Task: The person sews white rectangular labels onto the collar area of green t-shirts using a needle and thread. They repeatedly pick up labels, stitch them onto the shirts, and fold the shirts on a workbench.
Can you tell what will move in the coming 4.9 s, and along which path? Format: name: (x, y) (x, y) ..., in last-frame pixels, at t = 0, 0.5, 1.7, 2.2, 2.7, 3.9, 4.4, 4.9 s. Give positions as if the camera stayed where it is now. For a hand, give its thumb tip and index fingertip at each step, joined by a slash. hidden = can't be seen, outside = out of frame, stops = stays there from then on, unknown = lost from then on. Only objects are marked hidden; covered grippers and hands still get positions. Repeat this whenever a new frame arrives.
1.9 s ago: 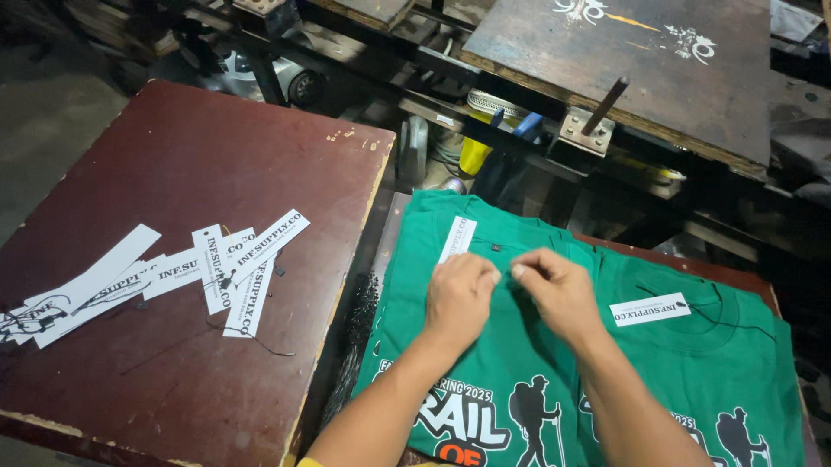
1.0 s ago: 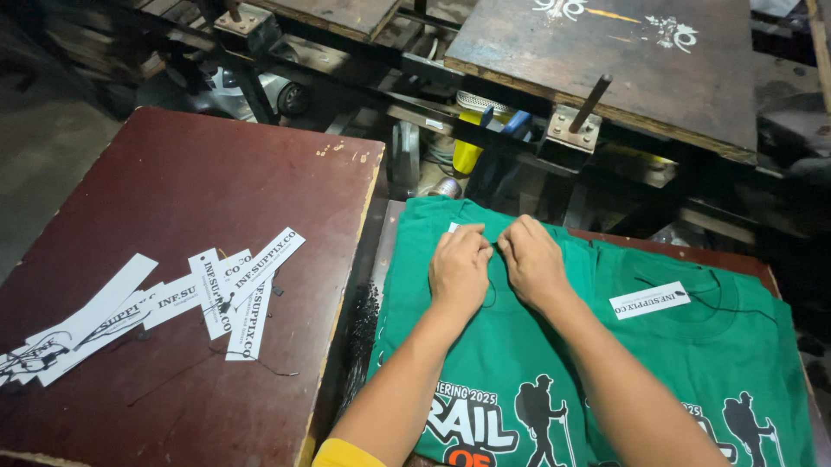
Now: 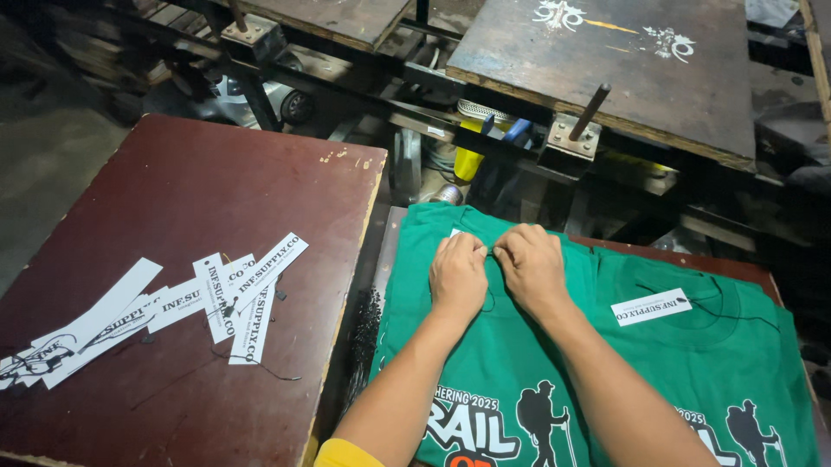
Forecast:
right hand: (496, 250)/(499, 251) (505, 263)/(507, 253) (503, 269)/(502, 262) (503, 261)/(506, 264) stops

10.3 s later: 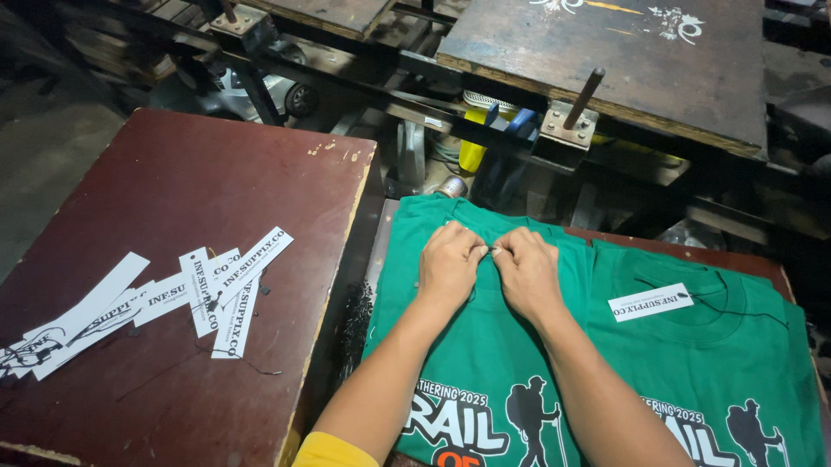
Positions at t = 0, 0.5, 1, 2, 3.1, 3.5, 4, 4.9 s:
white hang tag with black string: hidden hidden (473, 234) (657, 272) stops
folded green printed t-shirt: (476, 344) (476, 344) (476, 344) (476, 344) (481, 356) (484, 351) (499, 355) (716, 396)
left hand: (486, 247)/(481, 248) (472, 235)/(474, 235) (465, 237)/(468, 223) (553, 440)/(544, 398) outside/(521, 444) (443, 438)/(460, 404) (462, 437)/(482, 398) outside/(685, 463)
right hand: (496, 251)/(499, 257) (501, 243)/(500, 247) (657, 263)/(649, 267) (635, 309)/(632, 298) (577, 319)/(584, 281) (573, 303)/(590, 267) (571, 291)/(591, 252) (761, 341)/(780, 308)

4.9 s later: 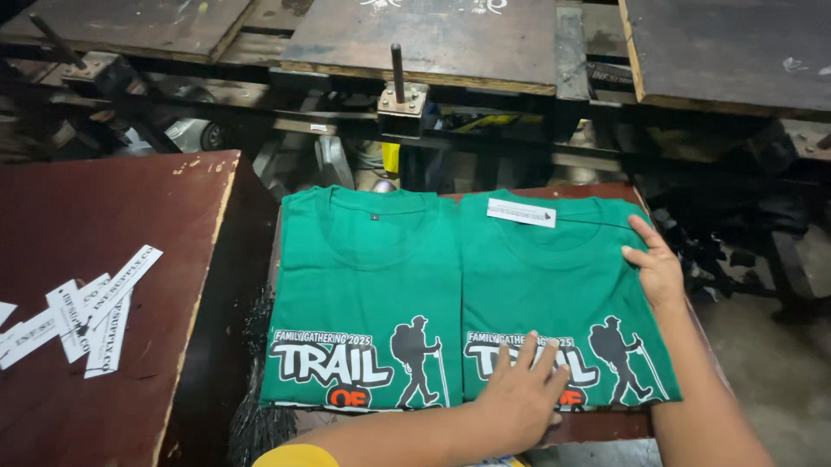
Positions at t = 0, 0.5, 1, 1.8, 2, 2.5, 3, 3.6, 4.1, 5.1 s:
folded green printed t-shirt: (565, 298) (583, 298) (576, 278) stops
white hang tag with black string: (123, 285) (123, 285) (123, 285) (144, 283) (149, 284) (136, 273) (187, 238) (307, 215) (305, 244) (304, 235)
left hand: (562, 416)/(565, 367) (518, 352)/(512, 304) (208, 299)/(177, 281) (43, 309)/(60, 291) (33, 312)/(55, 293) (80, 299)/(84, 288) (104, 288)/(107, 279) (301, 244)/(304, 240) (371, 274)/(353, 243) (350, 205)/(352, 206)
right hand: (623, 250)/(632, 218) (634, 243)/(637, 204) (297, 263)/(272, 246) (165, 271)/(169, 245) (172, 273)/(167, 251) (170, 249)/(163, 238) (186, 311)/(170, 279) (397, 258)/(395, 260) (410, 253)/(403, 239) (378, 219)/(375, 214)

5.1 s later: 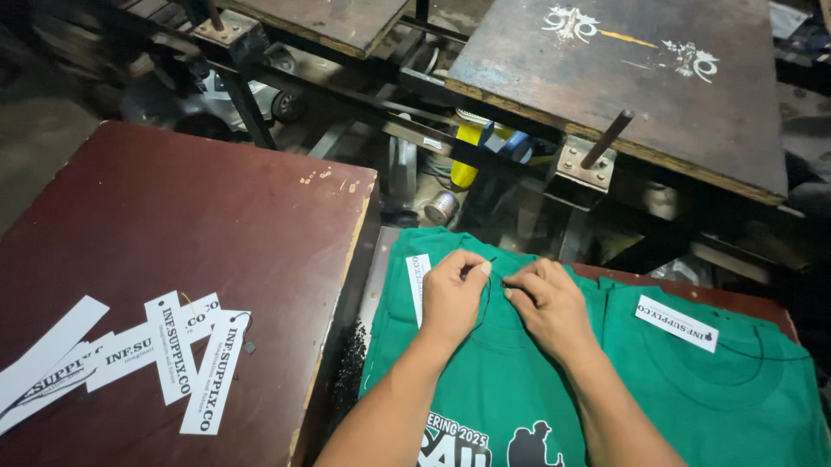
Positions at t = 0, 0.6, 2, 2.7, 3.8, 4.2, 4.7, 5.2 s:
left hand: (485, 268)/(486, 270) (496, 276)/(493, 279) (501, 278)/(495, 282) (497, 275)/(492, 281) (495, 276)/(489, 280) (494, 275)/(490, 279) (494, 276)/(491, 279) (490, 276)/(484, 290)
right hand: (508, 289)/(506, 282) (514, 273)/(520, 279) (516, 277)/(516, 282) (510, 278)/(513, 280) (505, 281)/(511, 285) (507, 283)/(512, 283) (515, 286)/(525, 286) (517, 286)/(523, 289)

